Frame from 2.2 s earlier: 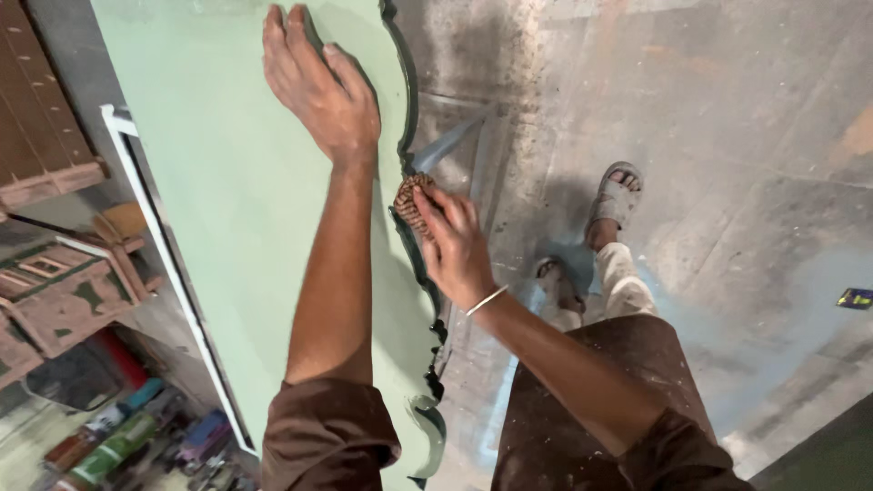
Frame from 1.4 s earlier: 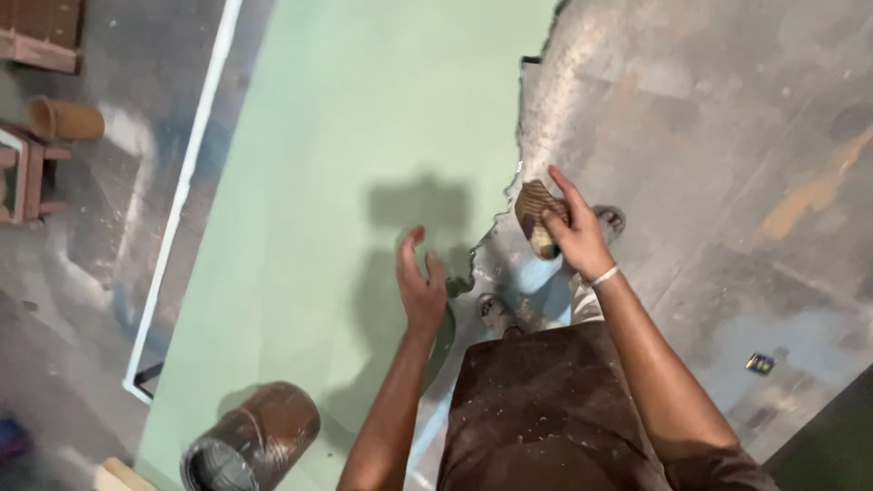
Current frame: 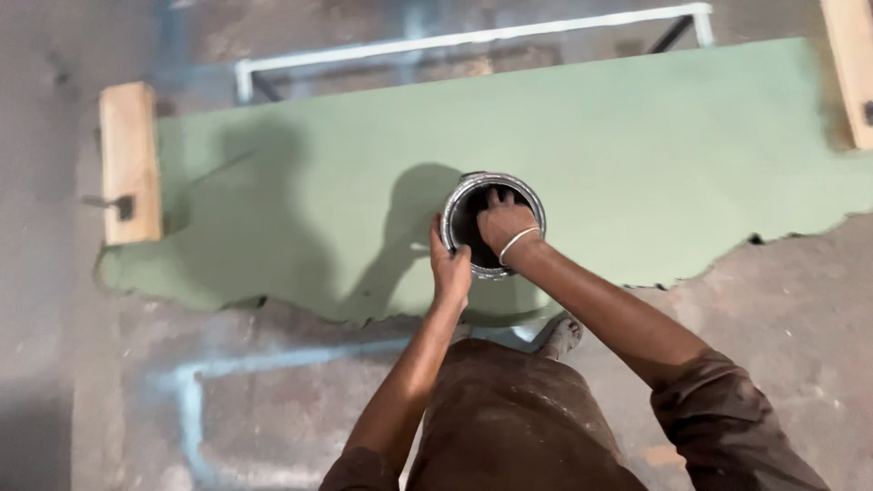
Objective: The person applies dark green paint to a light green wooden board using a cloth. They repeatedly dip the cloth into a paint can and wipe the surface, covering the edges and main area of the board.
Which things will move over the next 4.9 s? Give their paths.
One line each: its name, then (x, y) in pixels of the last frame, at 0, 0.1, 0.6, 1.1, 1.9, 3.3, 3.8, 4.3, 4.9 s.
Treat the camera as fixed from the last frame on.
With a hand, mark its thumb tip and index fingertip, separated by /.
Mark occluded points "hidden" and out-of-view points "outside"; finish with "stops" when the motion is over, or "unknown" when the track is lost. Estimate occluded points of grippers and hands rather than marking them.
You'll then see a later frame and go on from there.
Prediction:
brown striped cloth: (494, 203) (526, 200) (770, 214) (859, 166) outside (859, 221) (848, 233) outside outside
rusty metal paint can: (492, 225) (543, 220) (770, 204) (857, 158) outside (837, 127) stops
left hand: (466, 246)/(437, 212) (508, 241)/(483, 204) (712, 214)/(678, 182) (801, 170)/(766, 137) (833, 132)/(775, 105) outside outside outside outside
right hand: (490, 223)/(493, 218) (530, 221)/(533, 219) (794, 196)/(770, 197) outside/(862, 134) outside (858, 222)/(868, 213) (838, 237)/(855, 223) (872, 208)/outside outside

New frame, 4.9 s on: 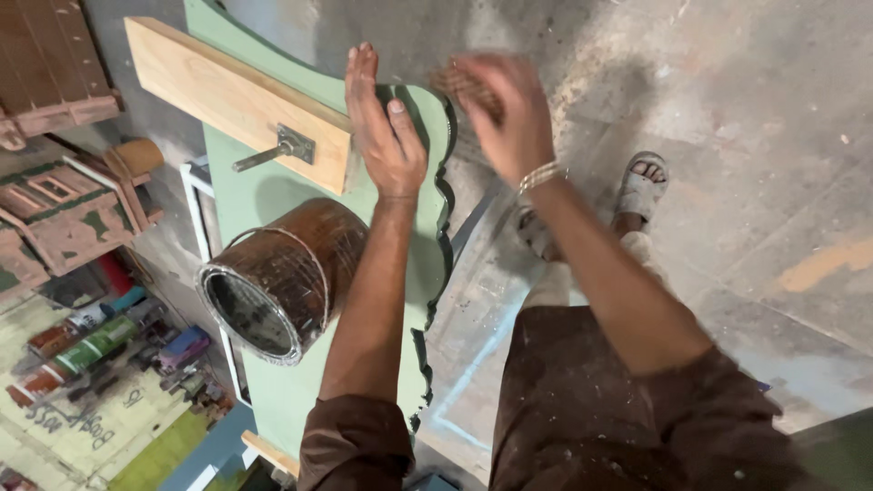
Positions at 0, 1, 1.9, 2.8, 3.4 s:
brown striped cloth: (467, 90) (366, 55) (317, 59) outside (418, 64)
left hand: (388, 92)/(368, 48) (341, 89)/(278, 63) (253, 60)/(186, 26) (254, 57)/(202, 25) (241, 58)/(191, 27)
right hand: (470, 92)/(463, 52) (374, 69)/(349, 52) (338, 54)/(307, 44) outside (450, 54)/(405, 46)

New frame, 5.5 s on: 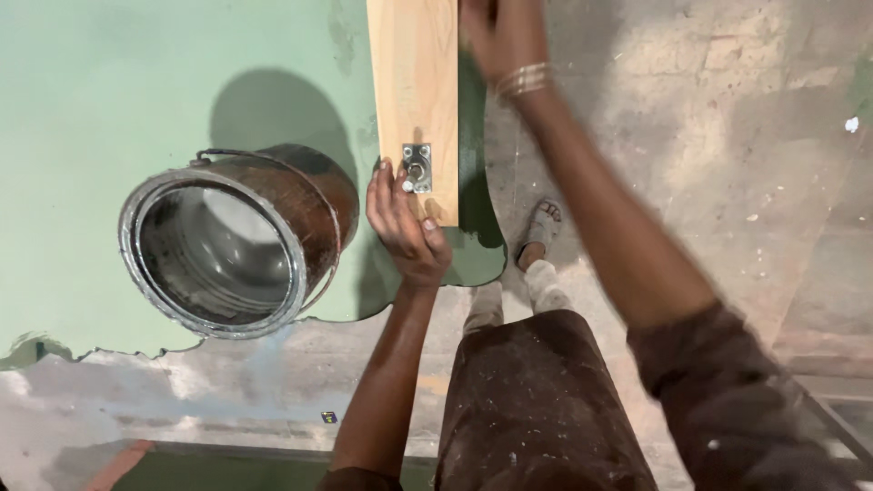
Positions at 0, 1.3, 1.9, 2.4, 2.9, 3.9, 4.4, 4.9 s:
brown striped cloth: hidden (420, 297) (203, 194) (80, 130) (121, 138) (414, 131) (404, 98) (409, 152)
rusty metal paint can: (239, 240) (239, 240) (191, 214) outside outside outside stops
left hand: (427, 214)/(401, 173) (222, 304)/(202, 278) (167, 257)/(116, 201) outside outside (328, 118)/(299, 63) stops

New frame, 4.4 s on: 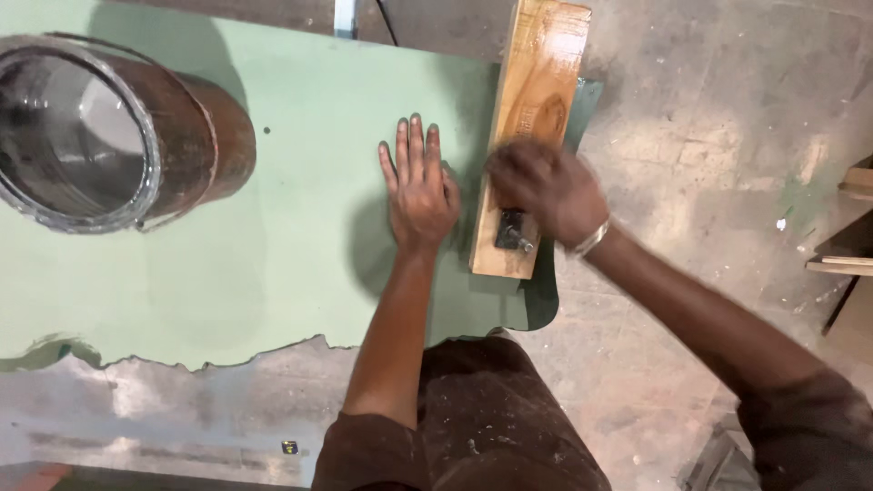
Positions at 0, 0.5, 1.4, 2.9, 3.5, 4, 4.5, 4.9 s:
brown striped cloth: (510, 166) (509, 210) (506, 290) hidden hidden (456, 224) (468, 258) (477, 282)
left hand: (442, 171)/(431, 124) (443, 175)/(432, 125) (437, 175)/(430, 132) (400, 178)/(396, 142) stops

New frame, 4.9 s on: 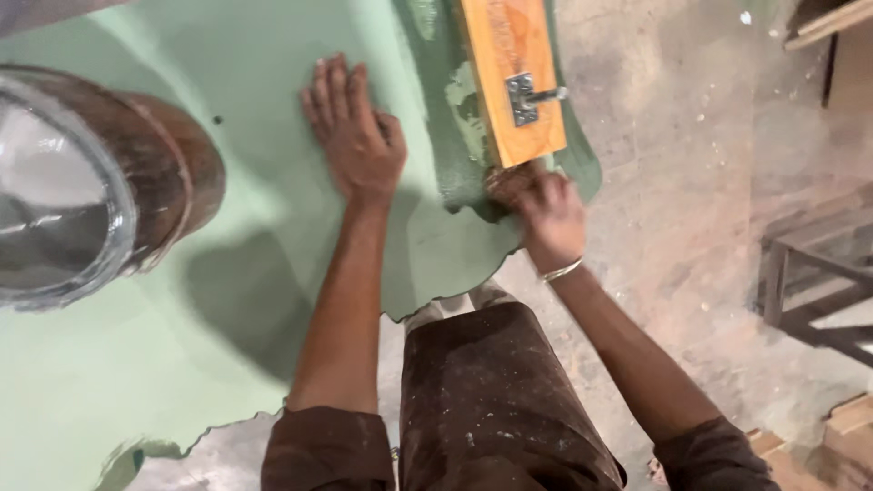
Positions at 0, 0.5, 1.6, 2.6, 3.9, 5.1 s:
brown striped cloth: (510, 184) (510, 182) (418, 311) (197, 313) (242, 365) (348, 248)
left hand: (376, 111)/(356, 65) (368, 136)/(363, 92) (353, 193)/(344, 158) (186, 299)/(153, 279) (115, 346)/(77, 323) (83, 358)/(83, 328)
right hand: (526, 209)/(513, 184) (525, 203)/(508, 182) (417, 338)/(401, 318) (238, 315)/(195, 271) (252, 364)/(246, 322) (360, 272)/(350, 251)

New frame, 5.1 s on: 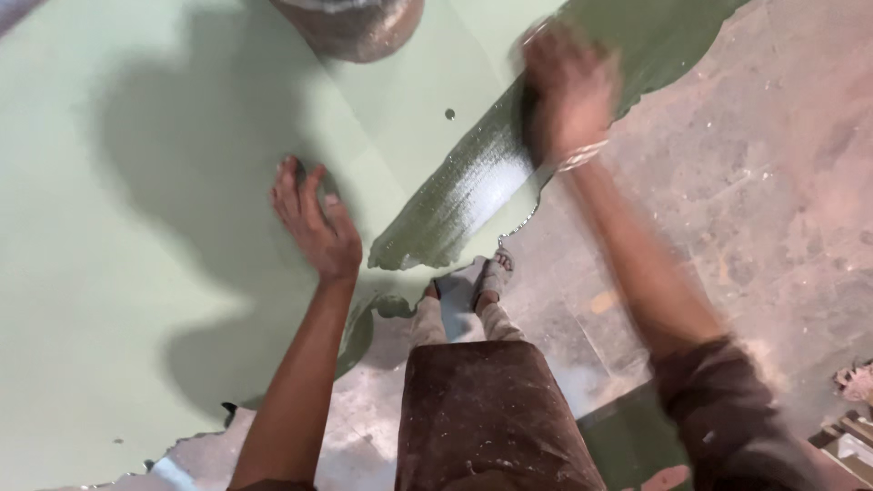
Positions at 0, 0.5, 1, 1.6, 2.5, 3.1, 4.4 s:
brown striped cloth: (540, 48) (500, 80) (535, 51) (580, 15) (524, 161) (349, 303) (295, 397)
left hand: (326, 189)/(317, 164) (333, 116)/(323, 87) (333, 93)/(306, 62) (316, 96)/(297, 72) (253, 259)/(236, 227) (230, 294)/(212, 266) (94, 365)/(59, 343)
right hand: (556, 75)/(542, 51) (514, 111)/(501, 78) unknown

